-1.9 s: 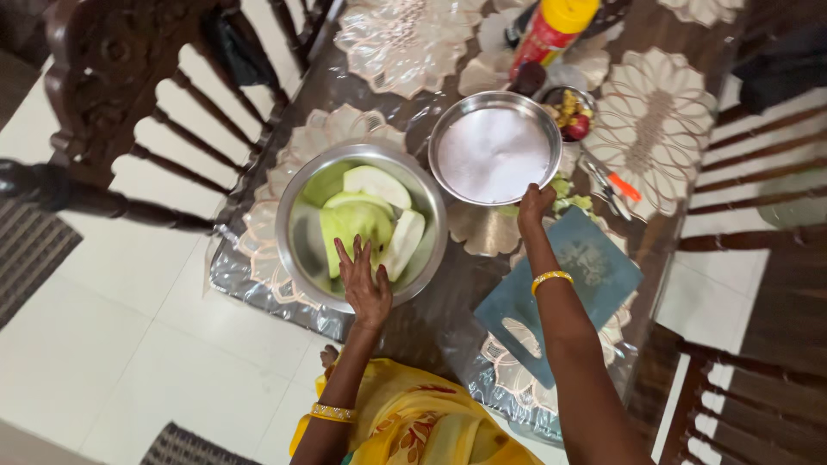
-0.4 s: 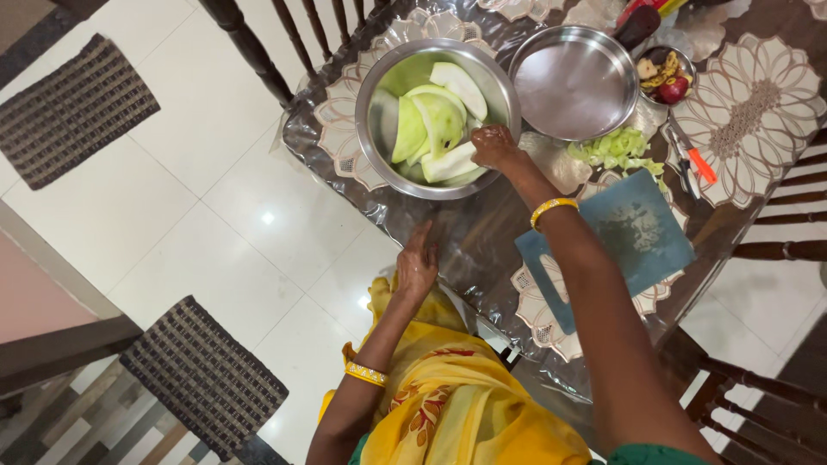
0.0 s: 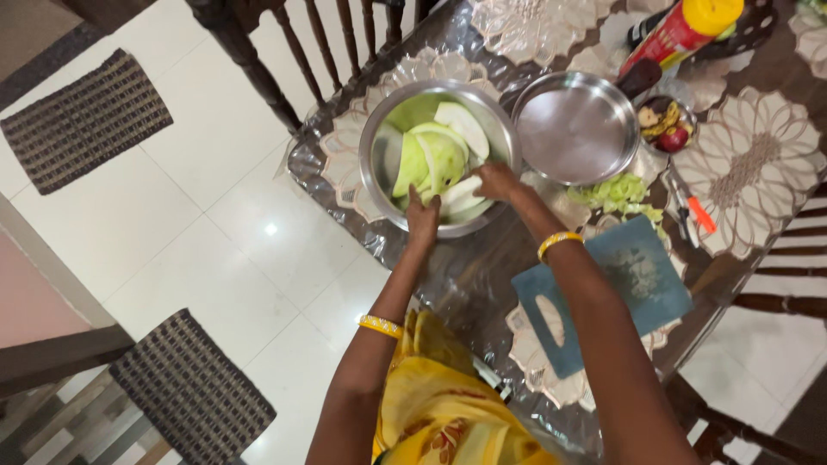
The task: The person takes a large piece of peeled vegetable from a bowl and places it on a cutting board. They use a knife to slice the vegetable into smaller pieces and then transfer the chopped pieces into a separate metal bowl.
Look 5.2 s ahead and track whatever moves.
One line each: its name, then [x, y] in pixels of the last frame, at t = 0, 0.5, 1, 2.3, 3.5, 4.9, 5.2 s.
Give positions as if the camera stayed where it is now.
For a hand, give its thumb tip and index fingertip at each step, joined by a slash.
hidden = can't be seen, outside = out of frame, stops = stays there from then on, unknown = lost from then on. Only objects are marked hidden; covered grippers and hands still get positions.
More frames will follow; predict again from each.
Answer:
peeled pale green gourd wedge: [461, 196] [459, 188] [512, 188] [639, 330] stops
blue cutting board: [602, 294] [602, 294] [602, 294] [576, 321] [623, 321] [614, 345] [605, 352]
left hand: [441, 189]/[409, 173] [417, 179]/[399, 179] [449, 189]/[466, 188] [480, 350]/[479, 286] [560, 332]/[536, 294] [494, 316]/[470, 290] [483, 326]/[463, 301]
right hand: [472, 197]/[466, 176] [488, 211]/[483, 185] [532, 216]/[536, 193] [584, 350]/[611, 341] [622, 340]/[635, 328] [615, 306]/[614, 301] [601, 329]/[602, 320]

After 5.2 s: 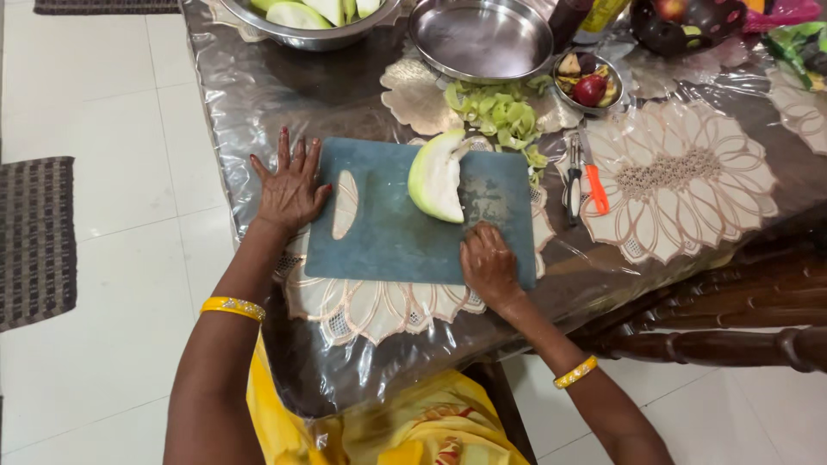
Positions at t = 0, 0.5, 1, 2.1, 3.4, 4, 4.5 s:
peeled pale green gourd wedge: [437, 177] [437, 177] [437, 177] [437, 177] [405, 180] [429, 193] [412, 164]
orange-handled knife: [593, 172] [593, 172] [593, 172] [609, 167] [457, 187] [446, 173] [478, 167]
blue cutting board: [421, 213] [413, 214] [415, 202] [401, 199] stops
left hand: [329, 187]/[313, 140] [329, 197]/[323, 146] [333, 194]/[324, 149] [336, 179]/[327, 138] [398, 172]/[389, 134] [428, 181]/[417, 148] [453, 190]/[483, 148]
right hand: [462, 248]/[466, 236] [504, 231]/[513, 221] [505, 198]/[516, 196] [608, 179]/[617, 175] [454, 207]/[453, 202] [438, 187]/[436, 187] [473, 179]/[463, 174]

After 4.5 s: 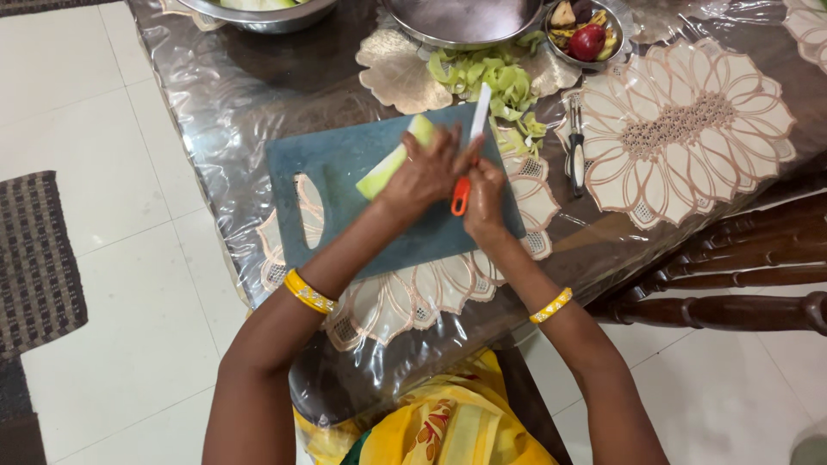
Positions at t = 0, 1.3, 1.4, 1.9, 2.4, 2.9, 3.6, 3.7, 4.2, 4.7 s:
peeled pale green gourd wedge: [397, 160] [414, 156] [415, 154] [419, 154] [423, 160] [410, 164] [407, 158] [410, 159] [408, 169] [396, 167]
orange-handled knife: [472, 150] [451, 155] [449, 157] [444, 171] [484, 194] [429, 163] [430, 185] [449, 199] [437, 179] [405, 183]
left hand: [447, 177]/[475, 130] [418, 196]/[411, 144] [417, 198]/[412, 147] [421, 200]/[403, 151] [414, 210]/[396, 146] [411, 209]/[389, 154] [405, 209]/[379, 146] [405, 208]/[379, 148] [404, 208]/[378, 160] [402, 208]/[369, 157]
right hand: [468, 162]/[457, 158] [458, 176]/[475, 179] [456, 179]/[472, 182] [447, 188]/[461, 189] [484, 212]/[499, 216] [439, 187]/[456, 189] [442, 204]/[452, 204] [455, 218]/[472, 218] [443, 196]/[460, 200] [420, 200]/[434, 200]

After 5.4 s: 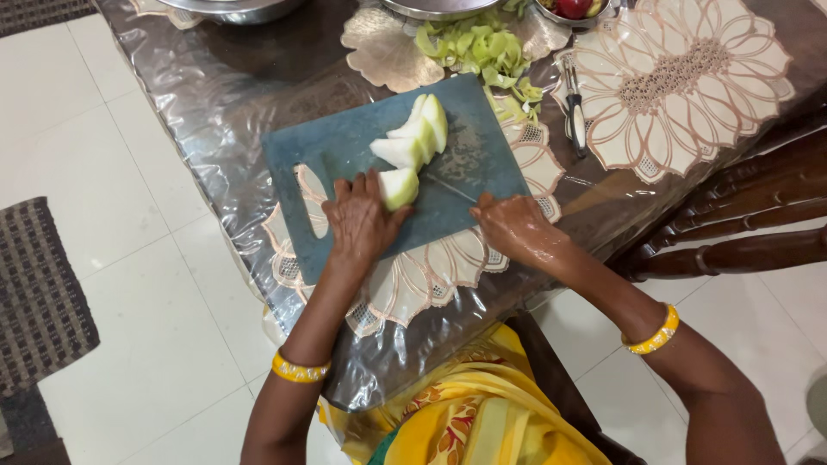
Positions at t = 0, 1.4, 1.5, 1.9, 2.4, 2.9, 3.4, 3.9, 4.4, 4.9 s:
peeled pale green gourd wedge: [402, 168] [401, 162] [403, 163] [396, 159] [390, 155] [392, 154] [395, 157] [392, 159] stops
orange-handled knife: [468, 198] [440, 205] [455, 213] [451, 191] [425, 167] [406, 166] [433, 196] [405, 179] [395, 186] [430, 198]
left hand: [410, 213]/[371, 169] [386, 201]/[366, 166] [388, 202]/[366, 166] [385, 194]/[363, 161] [379, 186]/[360, 154] [373, 182]/[363, 162] [371, 184]/[361, 169] [369, 188]/[360, 171] [367, 189]/[358, 183] [367, 188]/[354, 180]
right hand: [472, 213]/[491, 212] [451, 219]/[462, 218] [465, 227]/[481, 229] [461, 210]/[479, 214] [432, 184]/[451, 186] [416, 181]/[429, 180] [448, 216]/[452, 213] [416, 195]/[435, 199] [414, 199]/[416, 195] [439, 216]/[459, 218]

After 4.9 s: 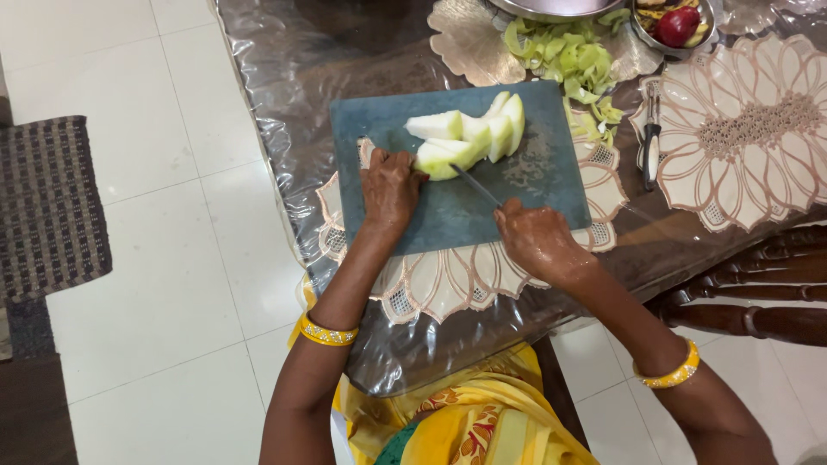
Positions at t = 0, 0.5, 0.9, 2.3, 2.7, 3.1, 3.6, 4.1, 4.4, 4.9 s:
peeled pale green gourd wedge: [450, 150] [449, 149] [450, 150] [421, 179] [424, 179] [423, 177] [425, 175] [439, 179] stops
orange-handled knife: [488, 196] [440, 175] [472, 199] [465, 164] [474, 202] [453, 190] [455, 191] [473, 193] [468, 182] [466, 191]
left hand: [422, 175]/[411, 165] [420, 174]/[410, 171] [423, 174]/[408, 165] [431, 187]/[420, 168] [427, 195]/[418, 179] [433, 193]/[416, 178] [433, 188]/[419, 174] [443, 193]/[433, 176] [440, 189]/[431, 178] [436, 188]/[429, 182]
right hand: [495, 216]/[514, 221] [450, 190]/[461, 191] [494, 224]/[497, 222] [466, 178]/[474, 155] [478, 223]/[480, 210] [458, 208]/[471, 214] [457, 205]/[470, 210] [472, 194]/[469, 203] [472, 200]/[472, 208] [466, 202]/[479, 211]

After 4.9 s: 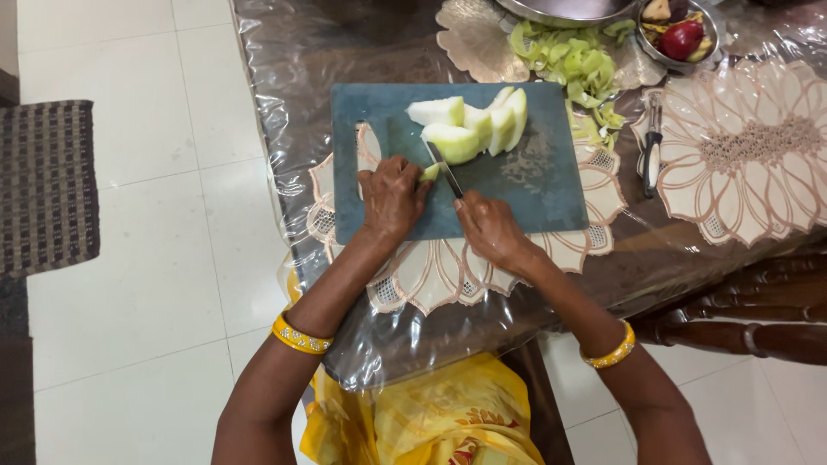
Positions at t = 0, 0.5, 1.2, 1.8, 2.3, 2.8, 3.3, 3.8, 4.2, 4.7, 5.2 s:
orange-handled knife: [455, 189] [481, 218] [453, 205] [452, 195] [469, 224] [447, 200] [472, 219] [448, 201] [472, 227] [446, 194] [486, 218]
right hand: [454, 200]/[468, 210] [483, 228]/[493, 237] [448, 211]/[464, 220] [455, 207]/[468, 219] [466, 234]/[481, 243] [448, 210]/[464, 220] [475, 230]/[489, 246] [448, 209]/[465, 223] [471, 236]/[485, 244] [446, 205]/[461, 214] [488, 227]/[499, 245]

